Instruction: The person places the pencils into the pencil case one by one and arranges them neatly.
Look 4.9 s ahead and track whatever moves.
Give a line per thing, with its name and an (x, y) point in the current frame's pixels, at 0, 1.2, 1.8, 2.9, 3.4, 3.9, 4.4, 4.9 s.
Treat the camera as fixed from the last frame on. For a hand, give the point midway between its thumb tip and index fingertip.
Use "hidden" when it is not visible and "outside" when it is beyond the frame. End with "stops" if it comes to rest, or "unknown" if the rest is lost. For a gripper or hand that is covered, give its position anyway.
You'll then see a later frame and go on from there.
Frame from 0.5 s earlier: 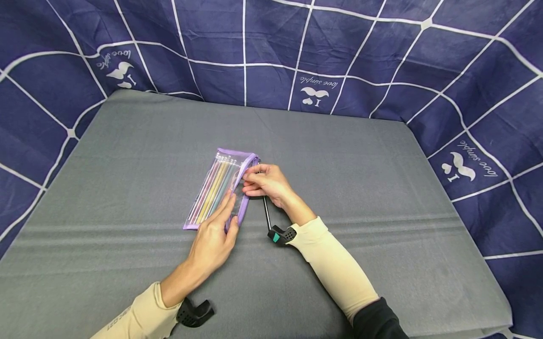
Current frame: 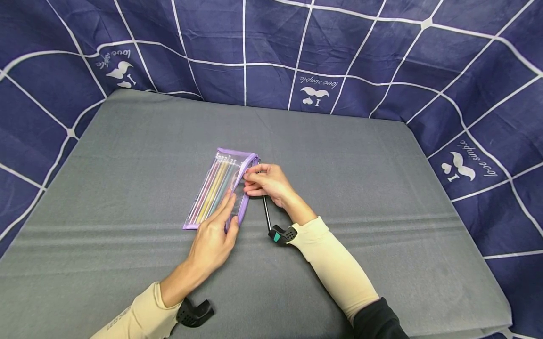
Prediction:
black pencil: (265, 200) (265, 200) (264, 199) (264, 197) (265, 196) (265, 195) (261, 193) (257, 187)
right hand: (240, 177) (254, 182) (255, 186) (257, 186) (259, 184) (260, 183) (256, 180) (255, 175)

